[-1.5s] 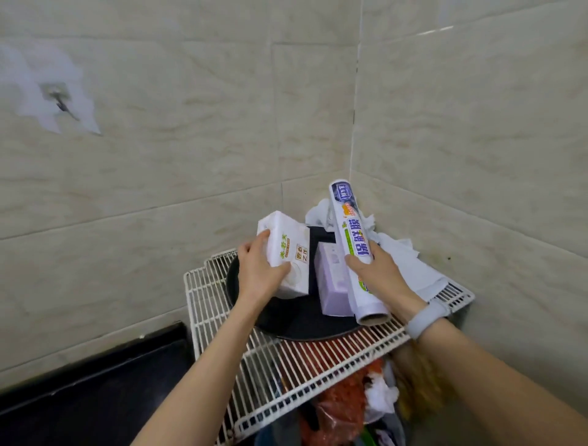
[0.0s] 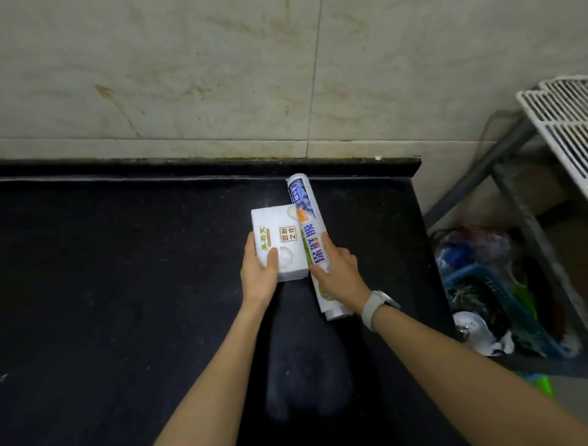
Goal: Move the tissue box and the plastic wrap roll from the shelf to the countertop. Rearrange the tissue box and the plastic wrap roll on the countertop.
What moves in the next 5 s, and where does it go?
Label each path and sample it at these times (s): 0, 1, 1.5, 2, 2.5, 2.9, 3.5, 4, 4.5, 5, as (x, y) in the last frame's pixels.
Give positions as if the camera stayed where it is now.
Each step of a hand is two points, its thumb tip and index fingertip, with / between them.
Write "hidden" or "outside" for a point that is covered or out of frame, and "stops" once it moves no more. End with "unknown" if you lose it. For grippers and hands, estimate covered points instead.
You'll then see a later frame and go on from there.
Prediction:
white rectangular tissue box: (279, 241) (279, 240) (279, 240) (279, 240) (279, 240) (279, 240) (281, 239) (229, 269) outside outside
thick plastic wrap roll: (317, 245) (322, 229) (322, 229) (322, 229) (322, 229) (322, 229) (314, 242) (275, 257) outside outside
purple box: outside outside outside outside (401, 262) (374, 286) (377, 285) (377, 285) hidden hidden
printed paper sleeve: (317, 245) (318, 231) (318, 231) (318, 231) (318, 231) (318, 231) (314, 242) (275, 256) outside outside
left hand: (274, 250)/(258, 230) (515, 126)/(511, 100) outside outside (312, 295)/(301, 272) (271, 350)/(254, 317) (289, 244)/(271, 246) (231, 282)/(197, 273) outside outside
right hand: (310, 263)/(325, 229) outside outside outside (392, 273)/(402, 224) (361, 302)/(375, 269) (314, 285)/(326, 237) (285, 307)/(282, 244) outside outside

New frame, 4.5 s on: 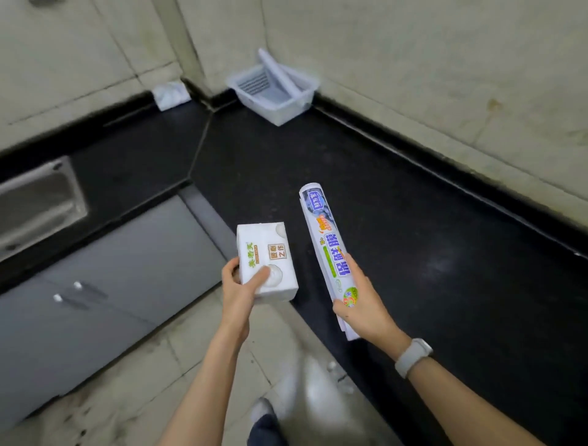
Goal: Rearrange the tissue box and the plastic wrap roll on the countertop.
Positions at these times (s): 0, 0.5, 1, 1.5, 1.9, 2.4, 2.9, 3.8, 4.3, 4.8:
white rectangular tissue box: (266, 259) (114, 217) (154, 149) (177, 121) (177, 113) (177, 113) (181, 112) (176, 92) stops
thick plastic wrap roll: (331, 257) (167, 200) (177, 119) (180, 87) (177, 73) (175, 71) (171, 65) (174, 68) (198, 104) (231, 102)
opened soft tissue pack: (171, 95) (171, 95) (171, 95) (171, 95) (171, 95) (151, 107) (140, 116) stops
printed paper sleeve: (331, 257) (196, 208) (202, 138) (208, 116) (211, 107) (215, 107) (217, 103) (227, 120) (250, 161) (270, 171)
left hand: (262, 268)/(240, 255) (108, 218)/(96, 217) (147, 145)/(143, 142) (166, 113)/(166, 111) (167, 101)/(162, 96) (140, 111)/(140, 112) (181, 121)/(182, 103) (176, 84)/(176, 83) (209, 105)/(211, 112) (233, 104)/(240, 107)
right hand: (330, 301)/(339, 248) (179, 230)/(184, 191) (185, 146)/(190, 114) (192, 114)/(193, 88) (190, 104)/(188, 76) (188, 103)/(185, 74) (189, 98)/(184, 69) (191, 104)/(190, 76) (205, 128)/(220, 114) (234, 126)/(245, 111)

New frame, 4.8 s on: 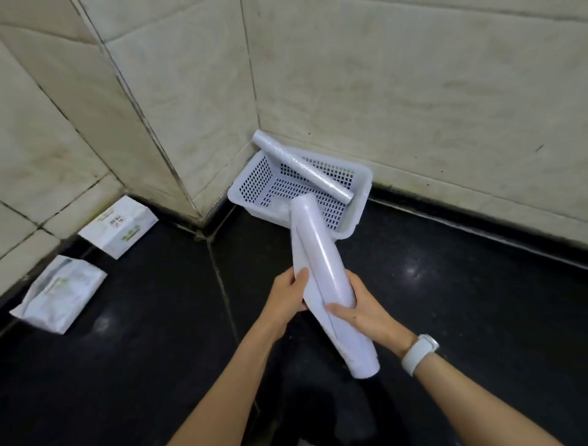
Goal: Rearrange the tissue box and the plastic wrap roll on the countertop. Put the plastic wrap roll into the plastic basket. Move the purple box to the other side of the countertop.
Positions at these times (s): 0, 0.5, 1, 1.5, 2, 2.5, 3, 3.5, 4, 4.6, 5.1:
thick plastic wrap roll: (331, 283) (364, 298) (365, 275) (338, 142) (314, 133) (295, 162) (298, 160) (303, 163) stops
printed paper sleeve: (312, 290) (301, 277) (292, 306) stops
thin shiny plastic wrap roll: (303, 166) (303, 166) (303, 166) (303, 166) (300, 177) (296, 179) (291, 174) (296, 178) stops
left hand: (307, 268)/(316, 264) (276, 271)/(290, 274) (273, 281)/(251, 269) (279, 174)/(282, 162) (276, 177)/(286, 161) (276, 178)/(274, 166) (284, 173)/(280, 157) (368, 295)/(370, 278) outside outside outside
right hand: (324, 304)/(329, 270) (340, 284)/(353, 265) (343, 267)/(356, 240) (321, 144)/(332, 108) (305, 139)/(314, 114) (289, 161)/(294, 145) (320, 177)/(316, 163) (415, 325)/(411, 307) outside outside outside

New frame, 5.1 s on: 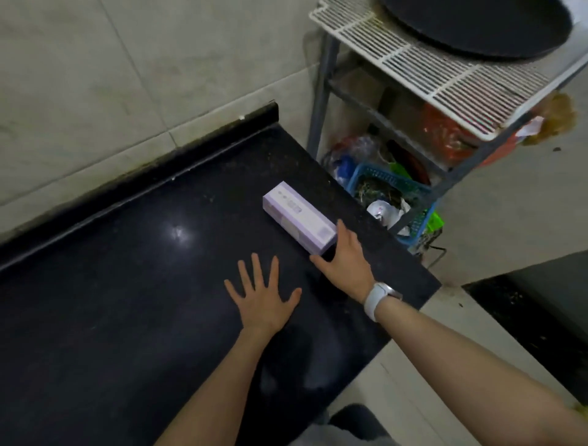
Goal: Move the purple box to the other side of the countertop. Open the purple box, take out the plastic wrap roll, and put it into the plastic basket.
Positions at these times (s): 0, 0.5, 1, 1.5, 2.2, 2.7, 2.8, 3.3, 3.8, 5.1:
purple box: (300, 218) (291, 236) (281, 317) outside hidden hidden hidden hidden hidden hidden
left hand: (299, 286)/(271, 255) (250, 259)/(237, 252) (260, 369)/(216, 349) outside unknown
right hand: (311, 254)/(339, 218) (316, 253)/(318, 225) (294, 277)/(279, 268) outside outside unknown

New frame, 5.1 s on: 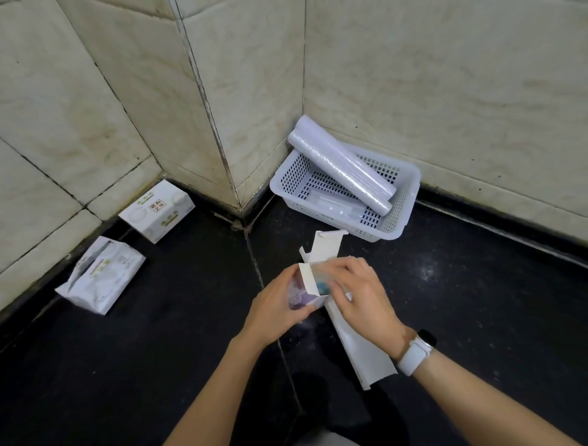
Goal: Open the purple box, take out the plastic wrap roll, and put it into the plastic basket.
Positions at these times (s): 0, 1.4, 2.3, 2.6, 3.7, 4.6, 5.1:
purple box: (310, 285) (257, 286) (275, 301) stops
thick bundle of blue-striped plastic bags: (322, 281) (367, 240) (280, 200) (292, 192) (308, 182) stops
thin bundle of clear zip bags: (334, 206) (334, 206) (327, 199) (326, 192) (329, 185) (328, 189) (319, 189)
left hand: (326, 306)/(310, 261) (279, 277)/(252, 257) (278, 186)/(268, 182) (291, 181)/(282, 176) (292, 194)/(287, 184) stops
right hand: (330, 282)/(318, 266) (394, 240)/(394, 232) (325, 213)/(320, 218) (331, 202)/(325, 206) (347, 194)/(355, 177) (320, 201)/(315, 190) (318, 199)/(317, 178)

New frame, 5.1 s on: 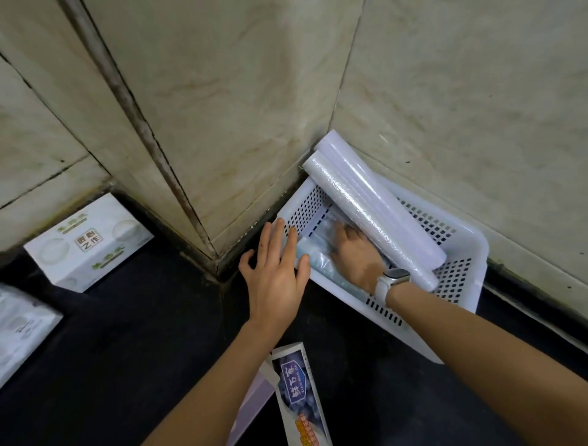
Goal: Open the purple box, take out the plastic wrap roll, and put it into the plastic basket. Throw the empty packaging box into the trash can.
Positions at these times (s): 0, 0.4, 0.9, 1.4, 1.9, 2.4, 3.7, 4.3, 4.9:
opened soft tissue pack: (23, 329) (23, 329) (23, 329) (23, 329) (23, 329) (23, 329) (23, 329) (7, 280) (93, 213)
thin bundle of clear zip bags: (334, 235) (331, 235) (341, 246) (355, 219) (331, 252) (320, 251) hidden hidden hidden
left hand: (303, 255)/(292, 235) (303, 254)/(292, 234) (303, 254)/(292, 235) (302, 255)/(293, 237) (303, 254)/(288, 229) (303, 255)/(288, 230) outside (33, 416)/outside (68, 336)/(25, 314)
right hand: (332, 250)/(335, 218) (329, 255)/(327, 243) (334, 252)/(327, 235) (362, 220)/(359, 206) (325, 249)/(328, 246) (316, 254)/(315, 221) (10, 404)/outside outside (75, 247)/(60, 212)

